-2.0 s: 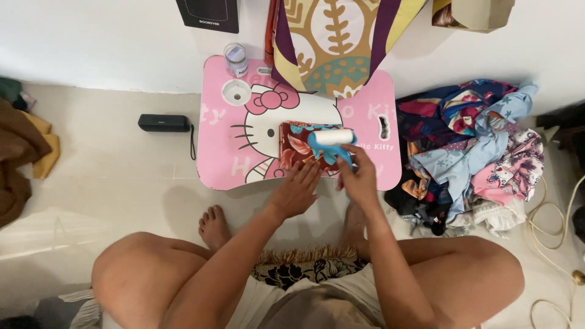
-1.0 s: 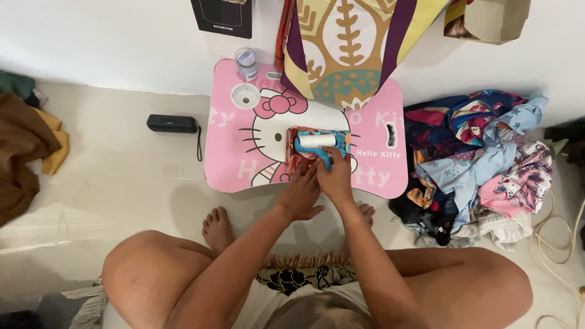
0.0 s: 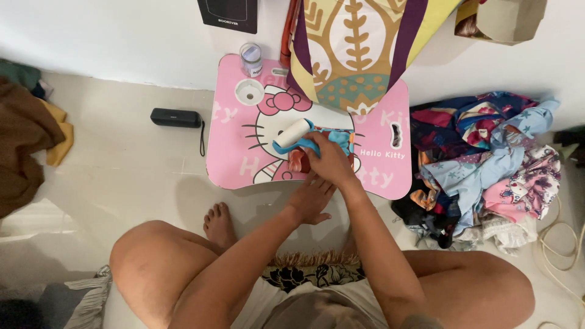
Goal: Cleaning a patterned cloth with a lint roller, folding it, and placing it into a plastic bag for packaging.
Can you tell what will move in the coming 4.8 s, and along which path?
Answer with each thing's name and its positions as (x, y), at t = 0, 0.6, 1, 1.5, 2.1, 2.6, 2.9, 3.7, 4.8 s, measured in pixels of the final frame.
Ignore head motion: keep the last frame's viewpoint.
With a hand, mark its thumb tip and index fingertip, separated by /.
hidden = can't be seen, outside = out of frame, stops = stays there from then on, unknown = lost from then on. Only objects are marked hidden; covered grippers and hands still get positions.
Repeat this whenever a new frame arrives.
blue lint roller: (297, 139) (326, 148) (358, 149) (341, 154) (326, 160) (330, 129) (320, 156) (330, 137) (346, 157)
left hand: (329, 216)/(336, 183) (301, 177)/(304, 158) (295, 166)/(299, 152) (296, 166)/(300, 153) (317, 198)/(324, 176) (321, 205)/(327, 178) (322, 209)/(332, 184) (298, 170)/(302, 153) (301, 162)/(299, 151)
right hand: (308, 151)/(304, 137) (359, 144)/(357, 136) (378, 153)/(375, 147) (362, 160)/(358, 153) (330, 175)/(333, 163) (336, 143)/(339, 129) (335, 166)/(333, 154) (352, 145)/(348, 135) (368, 163)/(364, 156)

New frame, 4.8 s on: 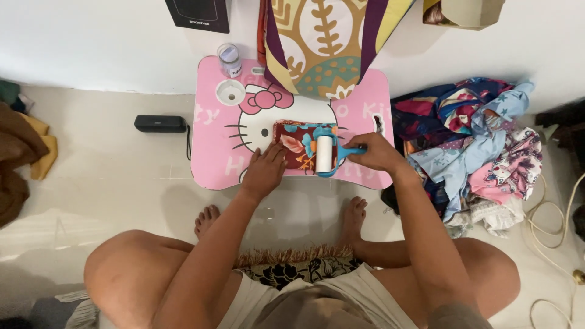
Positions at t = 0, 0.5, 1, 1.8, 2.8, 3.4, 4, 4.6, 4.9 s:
blue lint roller: (331, 154) (467, 47) (475, 24) (473, 29) (473, 29) (473, 29) (473, 29) (461, 27) (479, 41)
left hand: (286, 161)/(284, 151) (287, 172)/(285, 155) (288, 171)/(283, 152) (279, 141)/(278, 123) (273, 157)/(279, 148) (276, 157)/(275, 145) (293, 157)/(297, 140) (338, 199)/(334, 168) (329, 199)/(331, 165)
right hand: (352, 157)/(348, 151) (467, 94)/(476, 63) (461, 53)/(474, 38) (325, 141)/(324, 123) (326, 172)/(325, 157) (329, 163)/(328, 160) (387, 130)/(393, 120) (450, 62)/(461, 47) (482, 75)/(493, 62)

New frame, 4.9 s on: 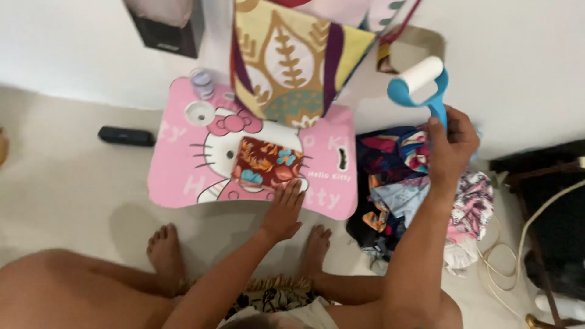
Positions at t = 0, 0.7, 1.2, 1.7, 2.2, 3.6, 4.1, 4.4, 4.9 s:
blue lint roller: (424, 90) (254, 152) (256, 166) (268, 170) (276, 168) (241, 171) (244, 146) (270, 149) (299, 158)
left hand: (299, 226)/(302, 192) (299, 231)/(304, 195) (305, 229)/(307, 194) (239, 199)/(245, 179) (247, 205)/(247, 181) (251, 208)/(248, 186) (251, 202)/(244, 186) (244, 164)/(243, 146) (252, 167)/(248, 148)
right hand: (431, 118)/(439, 108) (274, 157)/(271, 148) (279, 176)/(274, 163) (291, 177)/(285, 166) (299, 176)/(296, 164) (255, 186)/(258, 172) (263, 157)/(263, 140) (293, 155)/(289, 144) (323, 165)/(317, 157)

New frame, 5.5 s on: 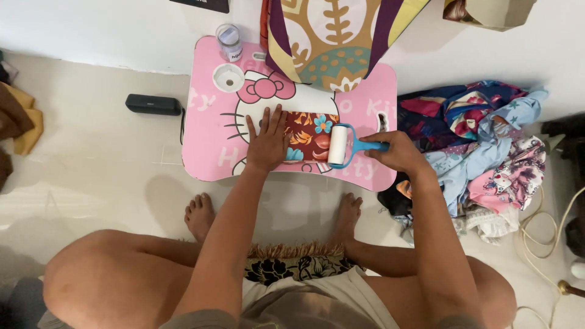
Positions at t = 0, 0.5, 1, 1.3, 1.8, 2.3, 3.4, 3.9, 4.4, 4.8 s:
blue lint roller: (346, 145) (334, 145) (336, 123) (297, 126) (301, 111) (298, 152) (324, 123) (391, 121) (506, 19) (489, 28)
left hand: (290, 133)/(285, 113) (290, 132)/(284, 112) (328, 175)/(326, 145) (329, 184)/(329, 155) (282, 179)/(286, 155) (268, 154)/(271, 145) (273, 168)/(278, 154) (282, 166)/(282, 148) (272, 144)/(272, 117) (237, 147)/(226, 135)
right hand: (370, 155)/(365, 143) (356, 155)/(351, 143) (359, 136)/(357, 120) (316, 135)/(311, 123) (313, 125)/(314, 107) (303, 172)/(304, 156) (345, 131)/(337, 118) (413, 131)/(409, 116) (485, 66)/(507, 43) (471, 65)/(496, 46)

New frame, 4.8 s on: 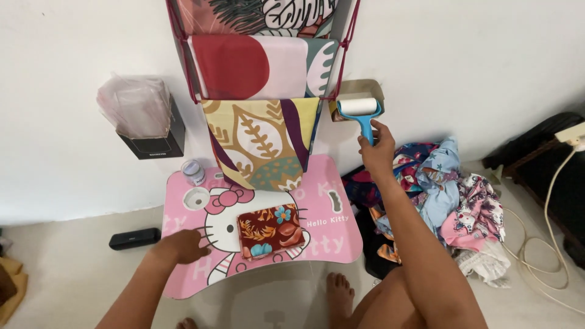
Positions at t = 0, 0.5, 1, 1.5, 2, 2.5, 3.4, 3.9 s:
small white hijabku label: hidden hidden hidden hidden hidden (236, 180) (251, 212) (250, 216)
left hand: (207, 251)/(197, 242) (179, 225)/(177, 223) (170, 192)/(175, 188) (194, 167)/(190, 163) (189, 163)/(189, 163) (224, 186)/(228, 177) (245, 199)/(244, 187) (237, 208)/(239, 195)
right hand: (362, 138)/(374, 122) (413, 140)/(396, 134) (427, 141)/(421, 138) (394, 136)/(384, 131) (385, 142)/(372, 140) (279, 172)/(278, 165) (273, 205)/(271, 196) (277, 210)/(275, 202)

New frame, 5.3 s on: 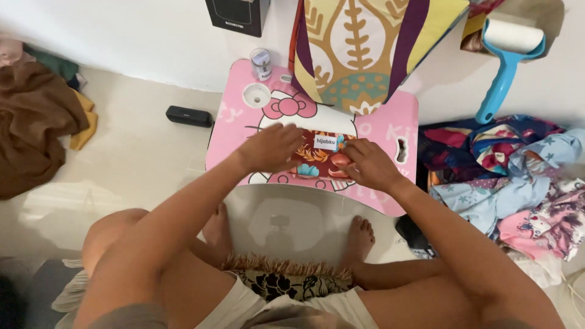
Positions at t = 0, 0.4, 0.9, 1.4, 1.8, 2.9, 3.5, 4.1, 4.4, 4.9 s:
folded red floral cloth: (322, 155) (324, 153) (322, 162) (322, 170) (322, 168) (325, 158) (323, 161) (324, 164) (333, 151) (341, 147)
small white hijabku label: (325, 143) (325, 143) (325, 143) (325, 143) (333, 164) hidden hidden hidden hidden hidden
left hand: (300, 162)/(300, 139) (297, 186)/(306, 155) (296, 181)/(303, 164) (297, 176)/(301, 172) (294, 180)/(299, 170) (299, 152)/(296, 136) (301, 154)/(296, 144) (303, 138)/(306, 132) (315, 118)/(318, 111) (326, 100)/(330, 97)
right hand: (342, 168)/(344, 151) (332, 192)/(335, 156) (337, 197)/(336, 169) (335, 184)/(330, 172) (349, 187)/(335, 167) (353, 162)/(352, 152) (347, 165)/(347, 155) (346, 182)/(311, 140) (356, 176)/(325, 140) (342, 155)/(332, 114)

